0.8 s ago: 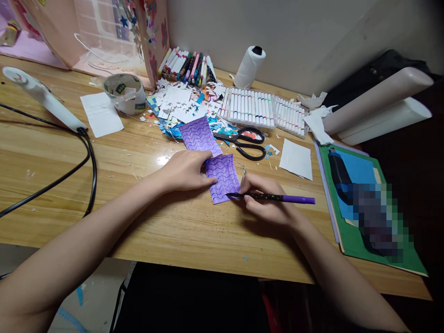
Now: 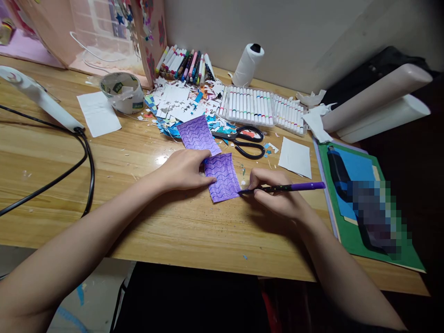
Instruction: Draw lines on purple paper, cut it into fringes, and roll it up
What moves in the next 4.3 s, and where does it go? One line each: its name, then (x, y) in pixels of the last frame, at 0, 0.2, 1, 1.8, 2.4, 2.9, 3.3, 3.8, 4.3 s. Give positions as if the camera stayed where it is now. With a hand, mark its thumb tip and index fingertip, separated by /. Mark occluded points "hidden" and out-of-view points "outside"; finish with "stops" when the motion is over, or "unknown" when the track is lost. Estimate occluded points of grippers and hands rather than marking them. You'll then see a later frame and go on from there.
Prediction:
purple patterned paper: (223, 178) (223, 178) (223, 177) (226, 175) (225, 168) (225, 179) (224, 177) (216, 166) (222, 160)
purple and black marker pen: (282, 189) (283, 186) (287, 182) (268, 197) (264, 217) (293, 150) (287, 158) (285, 158) (283, 158)
black-handled scissors: (238, 140) (238, 140) (238, 140) (238, 140) (238, 140) (238, 140) (238, 140) (238, 138) (264, 162)
left hand: (216, 179)/(206, 170) (216, 179)/(206, 169) (220, 171)/(217, 151) (221, 184)/(235, 172) (212, 189)/(223, 182) (215, 162)/(213, 156) (214, 158)/(211, 162) (211, 152)/(200, 155) (209, 142)/(208, 146)
right hand: (253, 190)/(261, 194) (253, 188)/(262, 192) (255, 176)/(255, 171) (241, 192)/(234, 186) (230, 206)/(222, 202) (282, 150)/(270, 140) (286, 150)/(271, 145) (253, 145)/(245, 136) (236, 166)/(243, 168)

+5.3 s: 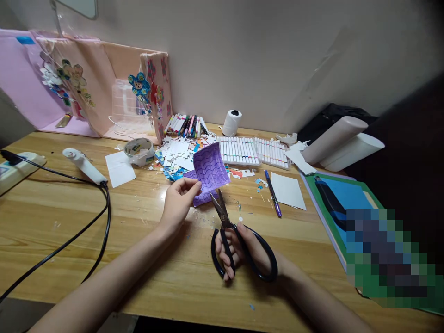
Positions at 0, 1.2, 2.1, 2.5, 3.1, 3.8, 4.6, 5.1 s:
purple patterned paper: (210, 168) (223, 178) (221, 176) (226, 180) (220, 185) (225, 191) (228, 196) (225, 196)
left hand: (204, 183)/(199, 185) (216, 192)/(211, 195) (214, 191)/(210, 195) (219, 197)/(213, 200) (209, 187)/(204, 197) (214, 193)/(207, 205) (217, 197)/(209, 209) (209, 188)/(201, 200)
right hand: (234, 221)/(217, 252) (230, 221)/(223, 248) (232, 231)/(220, 251) (232, 228)/(224, 250) (227, 235)/(227, 256) (230, 235)/(223, 255) (227, 238)/(225, 252) (234, 242)/(222, 257)

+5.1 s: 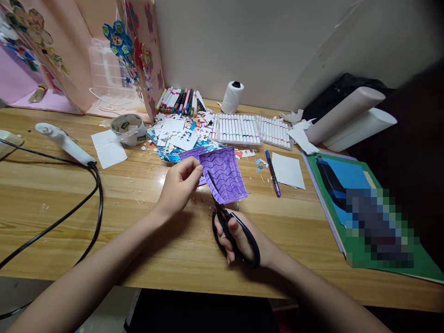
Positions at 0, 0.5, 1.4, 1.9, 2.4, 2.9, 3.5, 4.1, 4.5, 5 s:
purple patterned paper: (223, 175) (228, 180) (225, 184) (221, 169) (231, 181) (229, 170) (227, 172) (186, 135) (198, 142) (215, 153)
black-handled scissors: (226, 220) (227, 218) (228, 215) (274, 181) (278, 179) (279, 178) (273, 179) (246, 193) (228, 217) (226, 218)
left hand: (206, 167)/(197, 179) (210, 172)/(203, 185) (214, 175)/(206, 189) (204, 165)/(199, 177) (215, 173)/(211, 177) (223, 185)/(214, 191) (221, 179)/(208, 191) (187, 150)/(179, 168) (198, 157)/(190, 175) (211, 166)/(199, 180)
right hand: (232, 220)/(219, 235) (232, 218)/(221, 234) (232, 221)/(221, 231) (257, 176)/(248, 187) (243, 183)/(255, 183) (246, 179)/(253, 183) (239, 185)/(250, 186) (227, 203)/(234, 204) (233, 218)/(217, 229) (227, 213)/(215, 230)

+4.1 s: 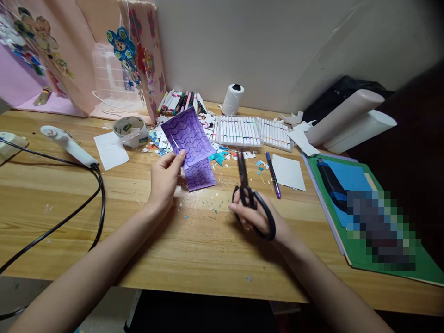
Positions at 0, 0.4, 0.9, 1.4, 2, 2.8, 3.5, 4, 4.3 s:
purple patterned paper: (187, 138) (200, 145) (216, 155) (214, 156) (218, 160) (223, 165) (219, 177) (221, 178) (225, 182)
black-handled scissors: (247, 195) (229, 218) stops
left hand: (188, 152)/(180, 170) (200, 159)/(191, 177) (212, 168)/(200, 182) (211, 168)/(201, 183) (214, 172)/(205, 186) (219, 175)/(208, 188) (208, 170)/(198, 187) (210, 172)/(202, 188) (215, 176)/(205, 192)
right hand: (228, 204)/(235, 206) (234, 219)/(218, 231) (228, 215)/(215, 232) (225, 216)/(220, 235) (229, 215)/(218, 234) (225, 215)/(220, 228) (234, 219)/(217, 238) (228, 221)/(216, 235) (232, 218)/(218, 233)

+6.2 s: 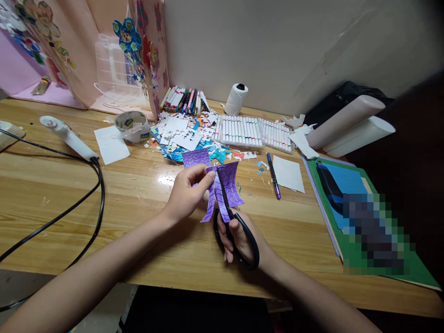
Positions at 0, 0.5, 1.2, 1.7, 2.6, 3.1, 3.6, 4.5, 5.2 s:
purple patterned paper: (223, 189) (209, 164) (234, 178) (205, 146) (219, 156) (217, 157) (215, 156) (214, 164) (217, 170)
black-handled scissors: (230, 218) (245, 207) (279, 182) (244, 208) (236, 216) (234, 216) (232, 217) stops
left hand: (217, 172)/(204, 188) (194, 152)/(192, 163) (230, 190)/(223, 193) (208, 161)/(203, 165) (220, 172)/(213, 180) (219, 171)/(212, 181) (218, 171)/(212, 181) (214, 168)/(205, 176) (219, 174)/(205, 183)
right hand: (232, 221)/(221, 233) (254, 202)/(233, 218) (243, 188)/(255, 190) (248, 198)/(227, 221) (241, 210)/(226, 232) (239, 210)/(226, 233) (234, 214)/(224, 231) (234, 218)/(226, 234) (227, 213)/(222, 231)

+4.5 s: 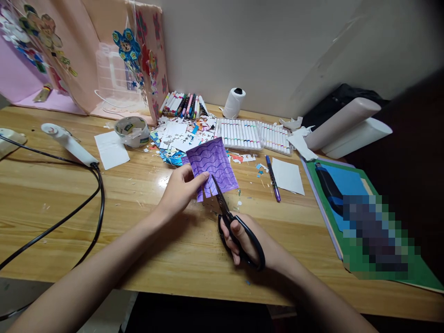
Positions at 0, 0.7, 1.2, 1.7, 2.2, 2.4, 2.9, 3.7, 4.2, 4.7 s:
purple patterned paper: (213, 168) (216, 174) (218, 178) (217, 179) (220, 187) (219, 186) (220, 189) (215, 172) (229, 185) (207, 159)
black-handled scissors: (229, 221) (229, 221) (229, 219) (230, 220) (228, 220) (228, 218) (231, 217) (253, 200) (261, 193) (253, 196)
left hand: (213, 172)/(204, 180) (218, 178)/(204, 187) (220, 182)/(203, 190) (212, 170)/(208, 175) (217, 178)/(215, 180) (215, 178)/(212, 183) (219, 182)/(216, 187) (213, 169)/(208, 173) (229, 191)/(223, 187) (217, 177)/(210, 180)
right hand: (233, 222)/(226, 238) (226, 217)/(222, 235) (226, 216)/(221, 234) (231, 218)/(223, 237) (234, 215)/(220, 235) (232, 218)/(219, 234) (236, 214)/(221, 234) (262, 189)/(239, 211) (238, 193)/(239, 202) (250, 188)/(234, 205)

